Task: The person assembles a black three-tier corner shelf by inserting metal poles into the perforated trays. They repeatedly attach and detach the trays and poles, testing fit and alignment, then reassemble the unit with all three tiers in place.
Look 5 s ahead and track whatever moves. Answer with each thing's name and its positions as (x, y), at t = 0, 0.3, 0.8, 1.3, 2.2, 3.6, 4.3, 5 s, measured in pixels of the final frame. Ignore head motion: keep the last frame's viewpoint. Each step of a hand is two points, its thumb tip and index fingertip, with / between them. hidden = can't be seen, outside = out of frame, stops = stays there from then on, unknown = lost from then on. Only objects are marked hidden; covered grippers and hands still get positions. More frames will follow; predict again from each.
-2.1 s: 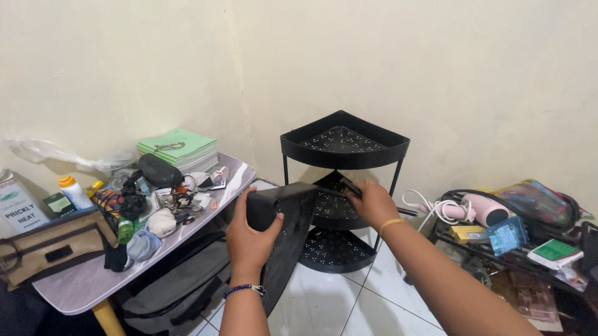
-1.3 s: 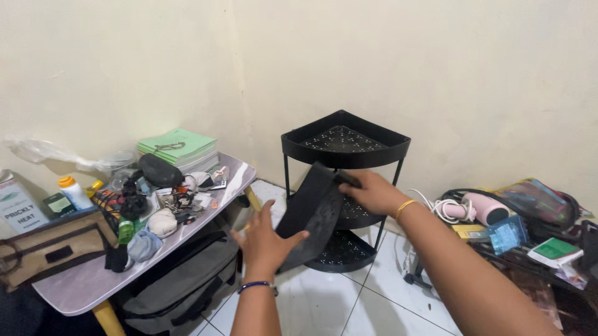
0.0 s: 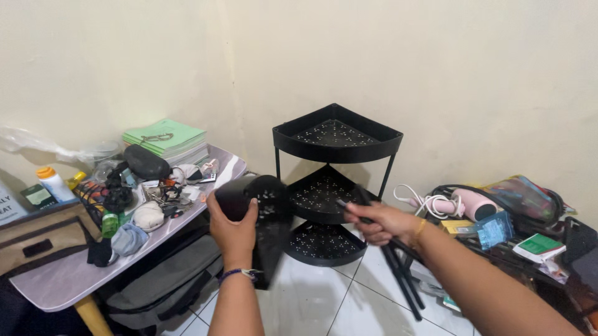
black three-tier corner shelf: (332, 187) (332, 187) (332, 187) (332, 187) (332, 187) (332, 187) (330, 178) (341, 207)
black perforated corner tray: (262, 222) (264, 230) (277, 236) (283, 271) (275, 291) (272, 285) (289, 266) (289, 266)
bundle of black metal poles: (391, 252) (388, 240) (355, 240) (333, 251) (304, 266) (275, 290) hidden hidden
left hand: (254, 200)/(219, 188) (301, 228)/(283, 194) (312, 262)/(332, 239) (229, 261)/(228, 259) (231, 305)/(232, 307) (243, 296)/(247, 289) (279, 221)/(283, 217) (300, 234)/(296, 224)
right hand: (351, 205)/(361, 219) (347, 196)/(350, 205) (328, 230)/(340, 242) (324, 277)/(328, 282) (298, 271)/(305, 269) (299, 291)/(288, 283) (372, 131)/(355, 142) (389, 181)/(374, 193)

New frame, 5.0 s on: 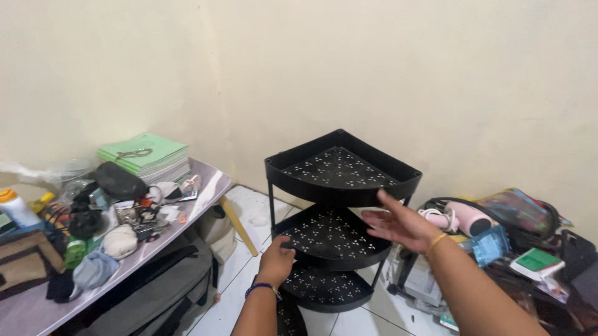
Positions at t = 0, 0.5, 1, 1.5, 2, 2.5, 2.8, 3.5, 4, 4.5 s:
black three-tier corner shelf: (335, 222) (329, 222) (303, 220) (301, 220) (305, 218) (307, 217) (306, 217) (303, 215) stops
left hand: (292, 252)/(288, 241) (344, 266)/(341, 248) (364, 270)/(357, 241) (360, 259)/(355, 242) (362, 261)/(356, 244) (363, 262)/(356, 252) (359, 258)/(356, 243) (361, 262)/(354, 244) (359, 257)/(356, 236) (361, 255)/(355, 243)
right hand: (384, 196)/(369, 209) (388, 230)/(388, 226) (354, 233)/(353, 251) (356, 228)/(354, 250) (357, 225)/(356, 247) (354, 225)/(360, 245) (355, 223)/(356, 244) (352, 225)/(353, 243) (352, 225)/(353, 241) (350, 226)/(357, 244)

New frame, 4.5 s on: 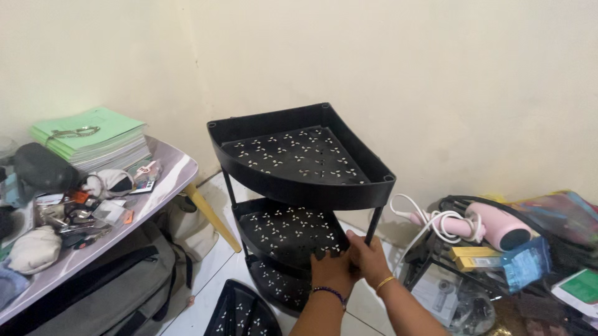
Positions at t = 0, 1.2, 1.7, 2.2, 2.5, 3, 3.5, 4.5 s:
black three-tier corner shelf: (295, 211) (297, 188) (295, 185) (295, 182) (299, 174) (310, 177) (314, 173) (315, 179)
left hand: (363, 270)/(356, 253) (349, 248)/(346, 230) (340, 239)/(339, 225) (340, 220)/(330, 193) (333, 214)/(331, 218) (339, 220)/(334, 222) (344, 216)/(331, 198) (343, 224)/(335, 208)
right hand: (351, 234)/(359, 256) (342, 212)/(346, 230) (340, 209)/(338, 223) (336, 187)/(332, 198) (332, 180)/(330, 202) (334, 183)/(338, 200) (339, 172)/(334, 194) (345, 169)/(344, 197)

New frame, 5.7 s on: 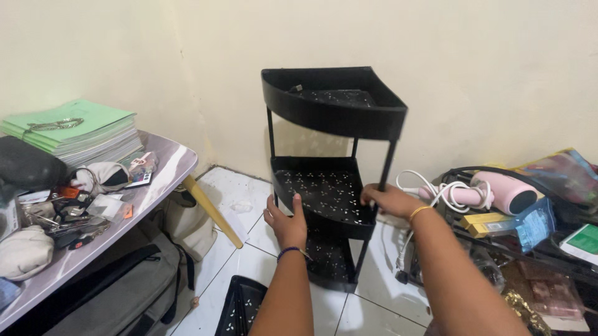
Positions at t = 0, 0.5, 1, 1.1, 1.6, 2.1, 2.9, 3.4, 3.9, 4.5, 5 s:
black three-tier corner shelf: (325, 179) (349, 176) (365, 183) (365, 186) (365, 182) (364, 181) (363, 177) (353, 180) (340, 182) (297, 175) (320, 178)
left hand: (297, 193)/(268, 192) (344, 219)/(343, 228) (294, 205)/(271, 188) (297, 205)/(280, 191) (294, 211)/(290, 214) (292, 209)/(288, 213) (290, 208)/(289, 213) (275, 209)/(269, 201) (287, 220)/(274, 225) (263, 198)/(262, 194) (226, 184)/(237, 182)
right hand: (368, 190)/(369, 201) (354, 209)/(368, 225) (263, 173)/(272, 172) (262, 172)/(268, 185) (258, 179)/(275, 192) (260, 180)/(270, 198) (258, 184)/(269, 198) (282, 192)/(286, 187) (415, 185)/(402, 177) (323, 227)/(319, 220) (346, 199)/(341, 199)

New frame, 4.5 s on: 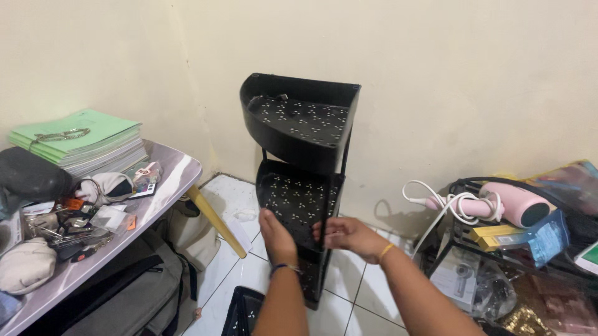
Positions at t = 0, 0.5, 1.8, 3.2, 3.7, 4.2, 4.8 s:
black three-tier corner shelf: (301, 187) (324, 190) (294, 189) (299, 185) stops
left hand: (266, 211)/(265, 206) (228, 198)/(240, 195) (347, 226)/(346, 220) (349, 232)/(344, 231) (352, 237)/(344, 234) (351, 229)/(349, 228) (357, 239)/(349, 235)
right hand: (327, 241)/(323, 234) (350, 211)/(345, 212) (343, 194)/(341, 218) (339, 199)/(343, 216) (338, 195)/(354, 213) (347, 201)/(345, 215) (341, 198)/(360, 212)

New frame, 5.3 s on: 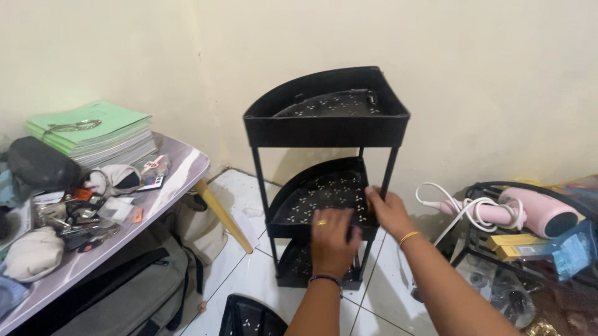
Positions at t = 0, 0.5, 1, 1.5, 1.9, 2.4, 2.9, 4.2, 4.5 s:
black three-tier corner shelf: (322, 182) (332, 182) (352, 180) (360, 182) (362, 184) (344, 182) (312, 183) (313, 189) (315, 188)
left hand: (358, 231)/(346, 211) (287, 221)/(272, 211) (306, 227)/(296, 218) (300, 224)/(300, 218) (311, 233)/(301, 218) (295, 218)/(271, 212) (361, 232)/(345, 207) (361, 237)/(358, 237) (361, 240)/(355, 245)
right hand: (366, 188)/(369, 204) (282, 210)/(288, 200) (280, 199)/(285, 218) (290, 201)/(292, 226) (283, 205)/(300, 221) (356, 201)/(367, 199) (358, 211)/(357, 214) (354, 197)/(352, 221) (347, 201)/(360, 223)

